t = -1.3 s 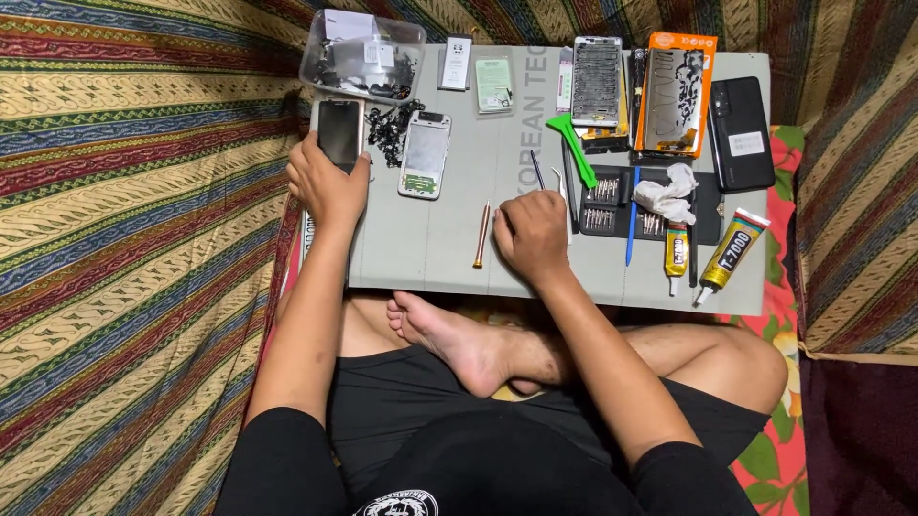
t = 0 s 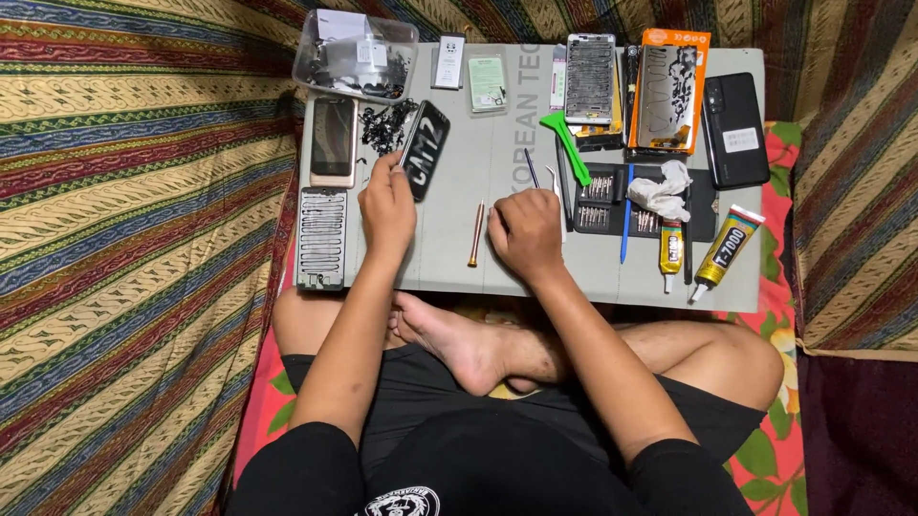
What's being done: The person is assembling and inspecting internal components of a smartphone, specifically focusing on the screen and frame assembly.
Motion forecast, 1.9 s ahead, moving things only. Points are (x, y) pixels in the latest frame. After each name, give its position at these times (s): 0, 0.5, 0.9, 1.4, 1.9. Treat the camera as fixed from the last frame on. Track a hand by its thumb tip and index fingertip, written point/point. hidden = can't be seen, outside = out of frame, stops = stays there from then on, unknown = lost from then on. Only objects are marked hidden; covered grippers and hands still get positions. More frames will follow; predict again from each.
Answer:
phone screen assembly with silver back and black front: (423, 149) (417, 150) (445, 163) (452, 167) (435, 162)
left hand: (400, 174)/(405, 161) (388, 177)/(395, 161) (445, 198)/(450, 192) (461, 196)/(429, 164) (450, 189)/(408, 162)
right hand: (491, 207)/(497, 212) (490, 207)/(495, 212) (489, 207)/(494, 212) (487, 206)/(494, 211) (466, 225)/(479, 211)

